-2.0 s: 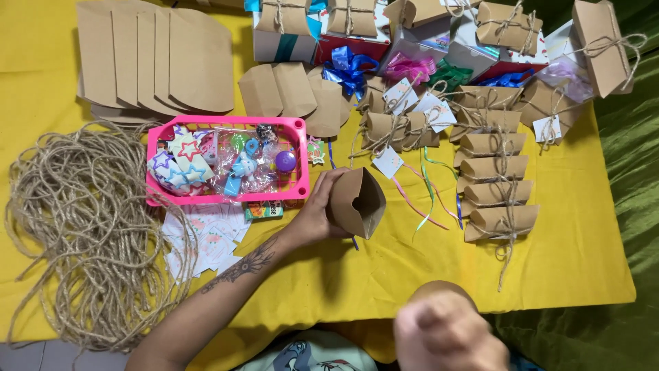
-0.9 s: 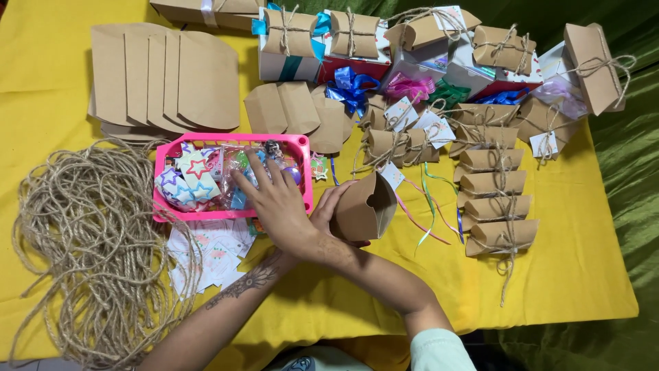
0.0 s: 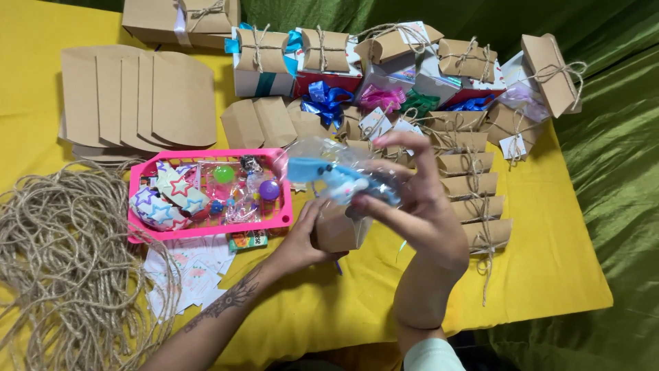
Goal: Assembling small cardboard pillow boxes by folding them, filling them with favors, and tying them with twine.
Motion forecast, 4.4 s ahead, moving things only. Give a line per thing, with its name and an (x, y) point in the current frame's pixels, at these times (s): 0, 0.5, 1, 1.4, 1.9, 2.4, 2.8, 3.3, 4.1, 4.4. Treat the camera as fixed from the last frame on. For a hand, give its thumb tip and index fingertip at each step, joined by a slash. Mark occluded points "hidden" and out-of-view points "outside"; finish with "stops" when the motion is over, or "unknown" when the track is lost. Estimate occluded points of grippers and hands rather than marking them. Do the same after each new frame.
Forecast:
kraft cardboard pillow box: (341, 227) (339, 221) (341, 221) (339, 223) (344, 230) (326, 230) (329, 223) (329, 221) (333, 228) (336, 230)
blue favor in clear wrapper: (338, 178) (381, 127) (375, 123) (382, 139) (390, 175) (385, 204) (375, 224) (363, 223) hidden hidden
left hand: (343, 258)/(332, 195) (343, 258)/(333, 193) (342, 258)/(335, 192) (341, 259)/(333, 195) (340, 262)/(337, 199) (341, 255)/(315, 195) (339, 248)/(313, 192) (338, 249)/(317, 193) (342, 257)/(326, 195) (344, 255)/(328, 193)
right hand: (350, 209)/(362, 155) (399, 123)/(396, 114) (390, 134)/(390, 116) (376, 138)/(387, 140) (385, 175)/(371, 166) (393, 218)/(389, 194) (376, 223)/(393, 211) (355, 230)/(369, 219) (369, 221)/(338, 162) (362, 215)/(341, 167)

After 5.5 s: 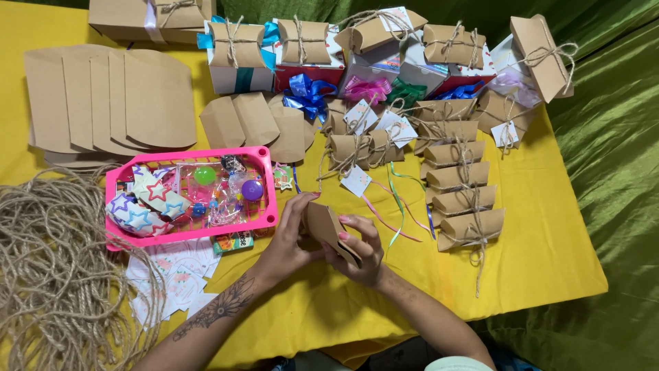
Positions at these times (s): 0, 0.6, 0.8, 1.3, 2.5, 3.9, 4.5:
kraft cardboard pillow box: (329, 231) (326, 228) (333, 233) (325, 253) (337, 258) (321, 248) (319, 261)
left hand: (331, 253)/(319, 195) (323, 251)/(313, 202) (323, 249)/(315, 210) (309, 254)/(323, 246) (321, 266)/(326, 264) (321, 259)/(306, 250) (314, 259)/(305, 246)
right hand: (325, 243)/(348, 230) (339, 256)/(342, 250) (328, 242)/(351, 226) (326, 256)/(341, 253) (327, 266)/(334, 257) (330, 258)/(345, 247) (341, 259)/(344, 251)

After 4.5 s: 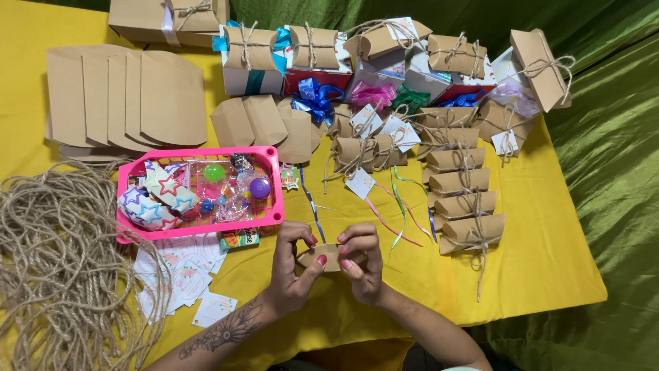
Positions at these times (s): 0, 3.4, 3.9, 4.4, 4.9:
kraft cardboard pillow box: (324, 258) (338, 267) (341, 273) (341, 267) (340, 267)
left hand: (319, 255)/(311, 242) (329, 276)/(326, 267) (330, 278)/(327, 270) (330, 276)/(326, 267) (326, 273)/(323, 265)

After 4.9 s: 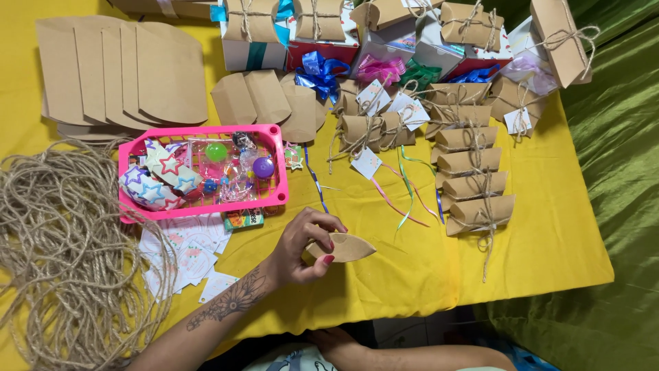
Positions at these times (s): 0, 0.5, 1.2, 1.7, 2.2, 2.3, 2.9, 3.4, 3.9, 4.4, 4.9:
kraft cardboard pillow box: (345, 247) (343, 247) (347, 221) (334, 220) stops
length of jute twine: hidden hidden hidden hidden (154, 226) (178, 244) (269, 255) (299, 269) (333, 286) (318, 277) (309, 277)
left hand: (330, 253)/(327, 245) (338, 265)/(329, 242) (339, 247)/(343, 185) (215, 237)/(205, 213) (176, 249)/(166, 234) (202, 253)/(190, 245) (185, 249)/(202, 242) (17, 260)/(45, 254) outside (321, 182)/(324, 169) (325, 199)/(318, 174)
right hand: (311, 360)/(300, 347) (330, 369)/(331, 367) (359, 212)/(364, 176) (362, 205)/(369, 184) (369, 218)/(369, 209) (317, 264)/(310, 262) (348, 240)/(347, 246) (515, 254)/(504, 254) (558, 278)/(549, 264) (357, 204)/(344, 189) (336, 214)/(334, 191)

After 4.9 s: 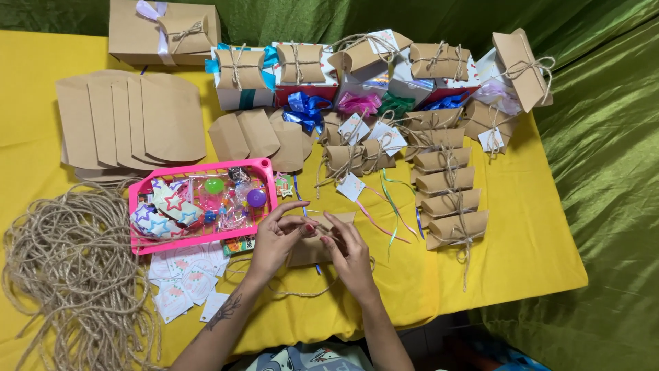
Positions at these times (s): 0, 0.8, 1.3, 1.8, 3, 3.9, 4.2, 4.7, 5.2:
kraft cardboard pillow box: (315, 240) (315, 240) (315, 240) (315, 240) (322, 240) (338, 238) (317, 261) (312, 270) (312, 270)
length of jute twine: (301, 295) (303, 295) (303, 294) (326, 235) (323, 234) (330, 240) (320, 259) (320, 241) (314, 265)
left hand: (313, 224)/(307, 201) (324, 239)/(319, 234) (313, 229)/(307, 223) (302, 231)/(294, 229) (293, 229)/(284, 225) (299, 238)/(293, 233) (299, 235)/(292, 232) (286, 240)/(279, 239) (258, 264)/(258, 256)
right hand: (323, 236)/(321, 216) (333, 244)/(352, 221) (325, 253)/(314, 251) (365, 234)/(357, 234) (324, 270)/(346, 238) (340, 269)/(355, 230) (323, 293)/(341, 259) (398, 236)/(390, 248) (373, 274)/(378, 258)

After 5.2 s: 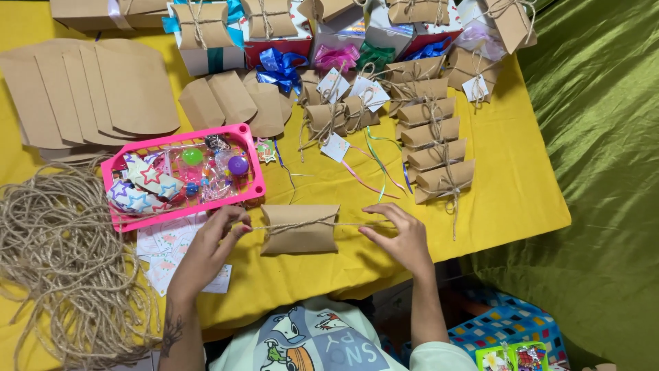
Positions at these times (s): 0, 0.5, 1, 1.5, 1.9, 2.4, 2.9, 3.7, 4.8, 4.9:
kraft cardboard pillow box: (300, 229) (301, 226) (300, 226) (307, 214) (311, 220) (310, 222) stops
white paper gift tag: (218, 279) (218, 279) (218, 279) (218, 279) (218, 279) (218, 279) (218, 279) (249, 288) (329, 132) (330, 133)
left hand: (244, 227)/(244, 219) (279, 241)/(275, 220) (261, 225)/(260, 219) (270, 217)/(267, 211) (278, 238)/(280, 201) (270, 227)/(269, 225) (256, 225)/(258, 193) (293, 167)/(318, 154) (313, 163)/(308, 132) (319, 168)/(308, 142)
right hand: (362, 227)/(366, 212) (341, 219)/(339, 212) (352, 237)/(354, 233) (370, 216)/(372, 218) (336, 235)/(341, 197) (350, 226)/(347, 215) (328, 247)/(330, 227) (279, 285)/(263, 286) (328, 144)/(330, 145) (330, 147)/(331, 147)

